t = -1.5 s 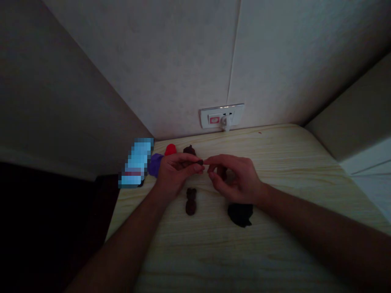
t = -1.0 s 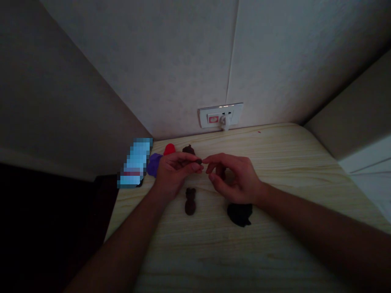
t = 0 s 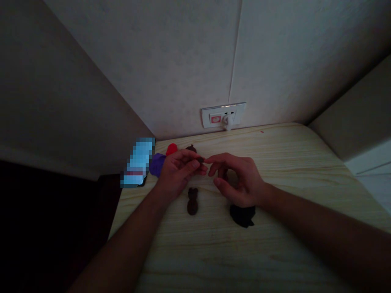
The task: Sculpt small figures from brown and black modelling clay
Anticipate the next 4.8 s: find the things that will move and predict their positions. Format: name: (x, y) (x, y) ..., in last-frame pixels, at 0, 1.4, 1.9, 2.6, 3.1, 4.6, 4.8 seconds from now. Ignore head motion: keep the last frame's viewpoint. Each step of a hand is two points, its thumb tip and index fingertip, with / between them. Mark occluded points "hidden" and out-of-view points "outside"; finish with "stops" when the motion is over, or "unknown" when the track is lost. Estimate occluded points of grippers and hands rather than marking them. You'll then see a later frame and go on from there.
left hand: (202, 162)/(198, 157) (206, 170)/(204, 163) (205, 166)/(202, 162) (205, 165)/(204, 161) (205, 165)/(201, 159) stops
right hand: (216, 181)/(206, 165) (210, 169)/(208, 166) (210, 169)/(209, 164) (208, 171)/(208, 164) (210, 173)/(209, 168) stops

